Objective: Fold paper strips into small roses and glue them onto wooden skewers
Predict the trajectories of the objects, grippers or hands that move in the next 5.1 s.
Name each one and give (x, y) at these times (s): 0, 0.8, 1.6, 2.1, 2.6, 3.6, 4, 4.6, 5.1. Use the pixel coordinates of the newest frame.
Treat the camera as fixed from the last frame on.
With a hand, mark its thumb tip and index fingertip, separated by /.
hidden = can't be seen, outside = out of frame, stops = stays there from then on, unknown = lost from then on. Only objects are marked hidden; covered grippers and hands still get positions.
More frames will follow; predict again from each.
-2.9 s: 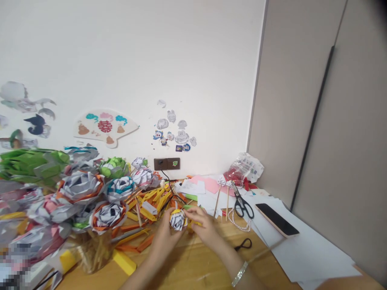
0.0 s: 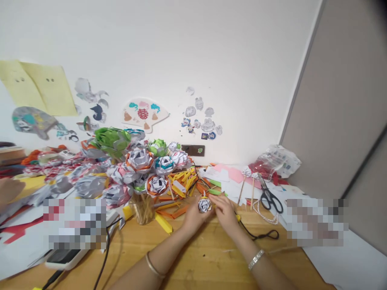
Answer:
small white and yellow paper rose: (204, 205) (209, 208) (205, 201) (213, 195) (212, 209) (214, 215) (216, 222) stops
left hand: (210, 209)/(207, 200) (213, 213)/(212, 201) (213, 206)/(207, 196) (218, 209)/(216, 199) (220, 215)/(218, 199) (214, 203)/(213, 206) (215, 210)/(211, 211) (217, 209)/(210, 213) (216, 209)/(212, 214)
right hand: (217, 210)/(205, 197) (224, 196)/(218, 187) (216, 202)/(210, 191) (219, 192)/(214, 196) (215, 200)/(215, 202) (213, 205)/(217, 205) (213, 211)/(214, 209) (215, 210)/(216, 212) (216, 211)/(218, 211)

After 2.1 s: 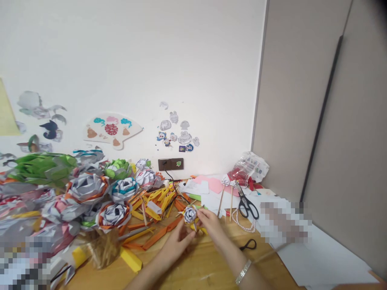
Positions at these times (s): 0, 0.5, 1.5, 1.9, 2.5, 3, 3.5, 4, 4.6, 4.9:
small white and yellow paper rose: (190, 214) (189, 232) (192, 239) (194, 247) (194, 245) (194, 244) (187, 224) (189, 227) (182, 224) (182, 223)
left hand: (195, 230)/(194, 219) (197, 237)/(195, 218) (190, 224)/(191, 228) (192, 233)/(189, 234) (194, 231)/(187, 237) (193, 231)/(190, 237) (193, 235)/(189, 213) (189, 238)/(193, 216) (184, 231)/(183, 213) (187, 231)/(185, 214)
right hand: (196, 210)/(192, 215) (192, 220)/(193, 221) (191, 226)/(195, 225) (191, 234)/(192, 230) (193, 232)/(195, 233) (194, 233)/(196, 233) (191, 218)/(191, 219) (191, 217)/(193, 221) (186, 227)/(181, 219) (190, 222)/(184, 213)

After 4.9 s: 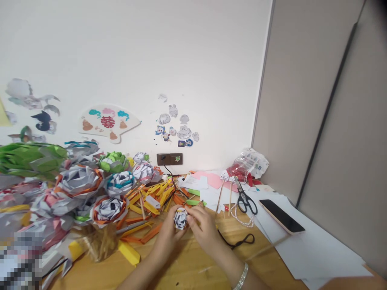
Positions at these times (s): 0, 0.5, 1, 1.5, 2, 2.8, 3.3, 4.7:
small white and yellow paper rose: (181, 218) (180, 217) (179, 217) (177, 212) (188, 228) (187, 248) (188, 249) (187, 222)
left hand: (185, 226)/(184, 209) (189, 223)/(182, 208) (184, 223)/(181, 206) (187, 218)/(177, 203) (188, 216)/(189, 215) (188, 233)/(185, 233) (189, 234)/(181, 235) (187, 228)/(187, 211)
right hand: (188, 217)/(183, 208) (191, 217)/(183, 210) (184, 225)/(182, 205) (191, 210)/(188, 208) (190, 215)/(187, 213) (187, 234)/(189, 232) (190, 235)/(187, 235) (194, 215)/(191, 215)

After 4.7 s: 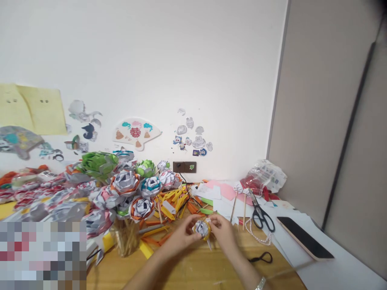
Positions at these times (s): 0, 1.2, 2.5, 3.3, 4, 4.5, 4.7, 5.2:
small white and yellow paper rose: (202, 229) (202, 230) (199, 224) (197, 225) (192, 216) (195, 218) (199, 219) (203, 234)
left hand: (202, 234)/(202, 218) (197, 241)/(204, 221) (197, 234)/(201, 215) (199, 235)/(198, 214) (199, 222)/(194, 207) (203, 221)/(199, 217) (201, 219)/(199, 219) (202, 223)/(203, 222)
right hand: (209, 222)/(206, 223) (206, 222)/(207, 224) (207, 215)/(202, 215) (204, 223)/(204, 220) (216, 233)/(215, 222) (202, 223)/(201, 222) (207, 216)/(206, 219) (206, 220)/(206, 220)

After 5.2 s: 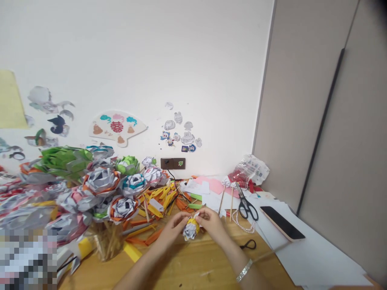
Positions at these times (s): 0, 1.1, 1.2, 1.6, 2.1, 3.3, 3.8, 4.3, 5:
small white and yellow paper rose: (191, 230) (193, 252) (193, 252) (191, 252) (192, 223) (189, 223) (184, 220) (184, 219) (187, 221)
left hand: (191, 218)/(192, 217) (192, 237)/(186, 237) (193, 237)/(186, 238) (192, 239)/(186, 240) (189, 225)/(192, 215) (189, 233)/(194, 216) (188, 224)/(186, 209) (188, 224)/(187, 212) (193, 228)/(186, 213)
right hand: (194, 216)/(195, 216) (189, 238)/(191, 235) (189, 237)/(192, 236) (190, 237)/(191, 237) (196, 215)/(199, 216) (196, 214)/(191, 218) (195, 216)/(195, 200) (197, 215)/(196, 198) (194, 212)/(197, 218)

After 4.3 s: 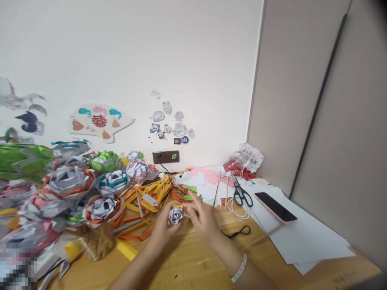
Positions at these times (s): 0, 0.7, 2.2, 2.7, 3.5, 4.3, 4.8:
small white and yellow paper rose: (176, 213) (181, 214) (184, 244) (185, 245) (181, 218) (179, 217) (174, 212)
left hand: (181, 218)/(180, 206) (186, 221)/(179, 207) (185, 231)/(180, 232) (184, 233)/(181, 236) (187, 226)/(187, 207) (183, 221)/(182, 206) (180, 215)/(178, 203)
right hand: (189, 209)/(187, 191) (187, 205)/(191, 211) (183, 233)/(186, 228) (184, 231)/(183, 229) (185, 210)/(186, 212) (183, 209)/(177, 212) (182, 214)/(176, 206)

